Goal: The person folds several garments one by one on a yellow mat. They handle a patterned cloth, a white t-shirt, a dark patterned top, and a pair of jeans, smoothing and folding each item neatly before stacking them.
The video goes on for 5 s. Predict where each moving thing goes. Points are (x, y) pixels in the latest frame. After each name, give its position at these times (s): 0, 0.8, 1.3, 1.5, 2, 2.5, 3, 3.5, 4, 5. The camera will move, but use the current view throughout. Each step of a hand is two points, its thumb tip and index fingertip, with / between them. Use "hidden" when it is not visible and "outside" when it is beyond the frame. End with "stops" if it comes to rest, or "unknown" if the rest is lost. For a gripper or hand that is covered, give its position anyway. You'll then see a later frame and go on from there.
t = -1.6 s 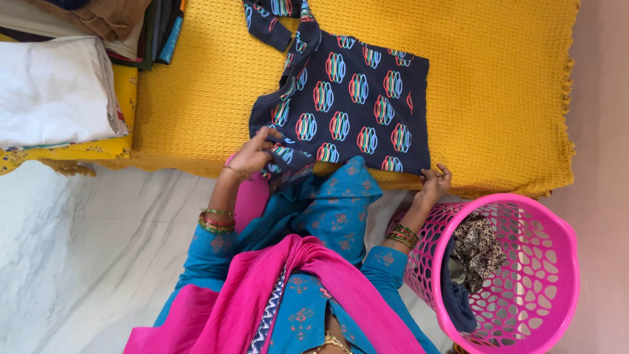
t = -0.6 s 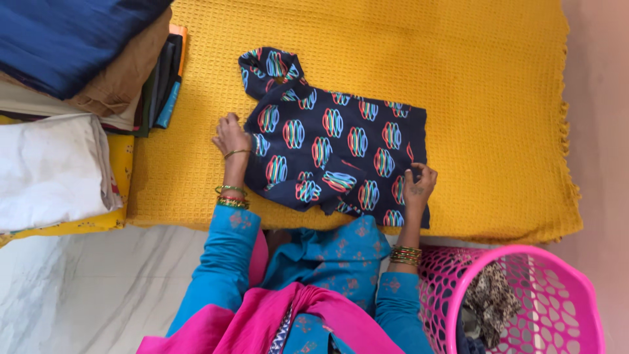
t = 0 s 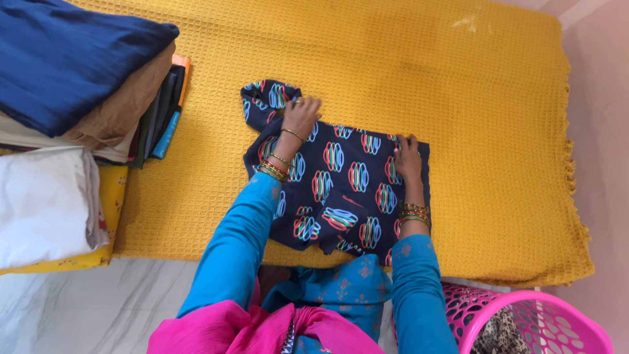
navy patterned sweatshirt: (342, 185) (336, 185) (340, 188) (343, 186) (339, 191) (337, 188) (335, 189) (330, 175) (324, 191) (325, 191)
left hand: (318, 115)/(314, 102) (278, 109)/(268, 105) (280, 75)/(267, 87) (289, 78)/(273, 67) (265, 79)/(264, 74) (281, 139)/(266, 128) (259, 137)/(247, 121) (282, 238)/(286, 216) (272, 226)/(264, 230) (270, 283)/(254, 262)
right hand: (396, 148)/(400, 134) (403, 148)/(407, 139) (400, 148)/(404, 139) (400, 149)/(404, 141) (398, 153)/(402, 145) (411, 147)/(413, 136) (409, 158)/(423, 146) (402, 236)/(421, 226) (392, 245)/(402, 236) (352, 277)/(353, 267)

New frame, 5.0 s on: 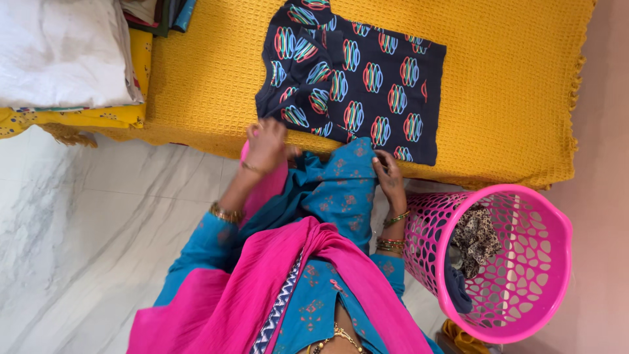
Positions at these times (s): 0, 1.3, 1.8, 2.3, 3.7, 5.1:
navy patterned sweatshirt: (352, 84) (352, 84) (352, 84) (352, 88) (359, 71) (358, 82)
left hand: (297, 154)/(281, 134) (233, 143)/(227, 145) (266, 104)/(261, 96) (314, 82)/(301, 89) (304, 67)/(294, 59) (284, 96)/(274, 78)
right hand: (374, 158)/(375, 151) (353, 155)/(354, 158) (410, 165)/(426, 159) (425, 164)/(433, 145) (448, 136)/(457, 133) (440, 118)/(449, 120)

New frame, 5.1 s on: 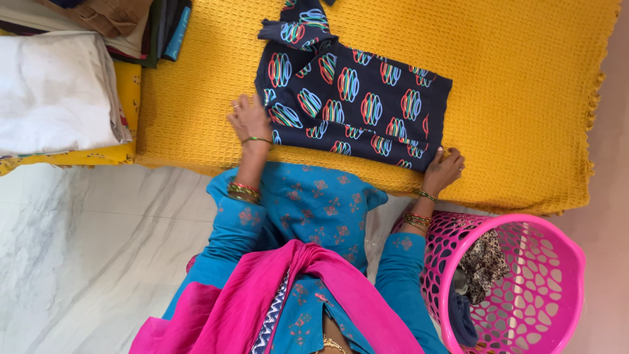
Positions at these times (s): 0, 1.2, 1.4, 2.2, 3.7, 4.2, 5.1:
navy patterned sweatshirt: (352, 103) (349, 95) (345, 90) (357, 98) (353, 97) (358, 100) (364, 96)
left hand: (270, 120)/(259, 102) (318, 125)/(313, 118) (308, 122)/(311, 121) (320, 135)/(323, 129) (295, 93)/(283, 92) (343, 131)/(344, 105) (298, 13)/(282, 7)
right hand: (440, 144)/(450, 147) (337, 28)/(345, 10) (423, 46)/(441, 36) (450, 99)/(465, 87) (433, 126)/(448, 122) (410, 118)/(421, 108) (437, 69)/(444, 49)

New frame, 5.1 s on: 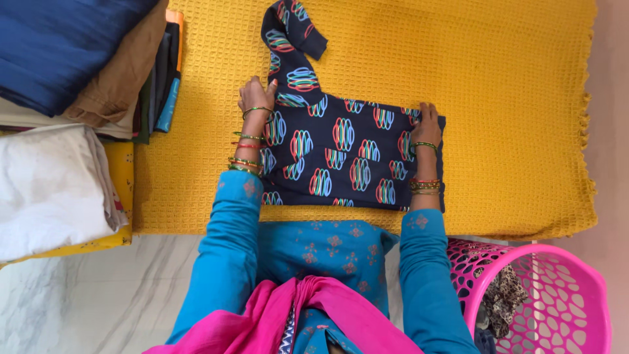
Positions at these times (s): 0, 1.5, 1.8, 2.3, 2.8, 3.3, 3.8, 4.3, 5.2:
navy patterned sweatshirt: (349, 152) (344, 172) (352, 175) (337, 175) (337, 174) (346, 171) (343, 171) stops
left hand: (275, 82)/(259, 78) (284, 156)/(269, 145) (282, 148)/(269, 148) (266, 131)/(267, 138) (312, 182)/(314, 171) (291, 154)/(287, 157) (287, 158)/(275, 156) (347, 196)/(344, 162) (341, 197)/(338, 163)
right hand: (418, 121)/(422, 102) (327, 108)/(329, 90) (299, 85)/(297, 72) (340, 209)/(338, 205) (304, 311)/(278, 274) (407, 165)/(421, 155) (420, 159)/(436, 155) (381, 159)/(396, 144) (413, 164)/(438, 169)

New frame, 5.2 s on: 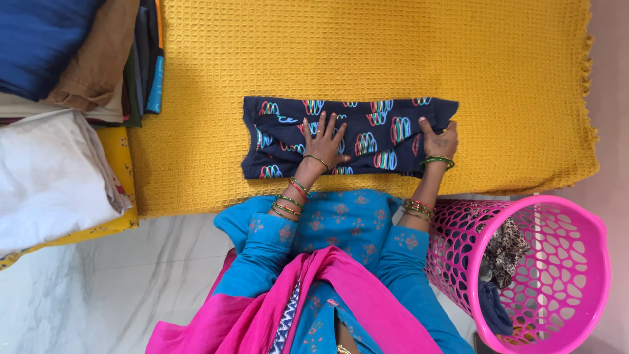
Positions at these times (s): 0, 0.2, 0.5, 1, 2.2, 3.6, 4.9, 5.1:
navy patterned sweatshirt: (350, 138) (350, 138) (309, 135) (300, 134) (303, 126) (265, 126) (38, 174) (23, 164)
left hand: (349, 158)/(344, 124) (358, 135)/(357, 117) (312, 112)/(334, 101) (260, 114)/(272, 101) (320, 138)/(321, 156) (241, 129)/(265, 124) outside outside
right hand: (419, 121)/(444, 124) (410, 120)/(428, 115) (362, 114)/(360, 102) (286, 131)/(284, 108) (330, 116)/(343, 109) (315, 156)/(325, 120) (119, 176)/(118, 147) (135, 178)/(135, 156)

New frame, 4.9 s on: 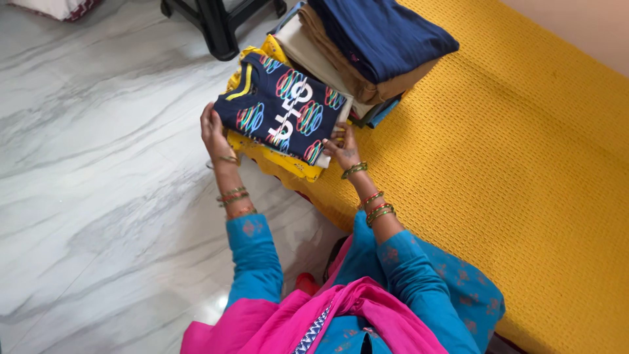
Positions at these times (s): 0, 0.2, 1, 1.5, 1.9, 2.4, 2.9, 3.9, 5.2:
left hand: (212, 112)/(209, 104) (239, 133)/(226, 131) (505, 271)/(505, 260) outside outside outside/(490, 336) outside/(487, 335) outside/(487, 334) outside/(492, 347)
right hand: (325, 144)/(338, 126) (338, 152)/(347, 139) (484, 266)/(485, 256) outside outside outside outside outside outside

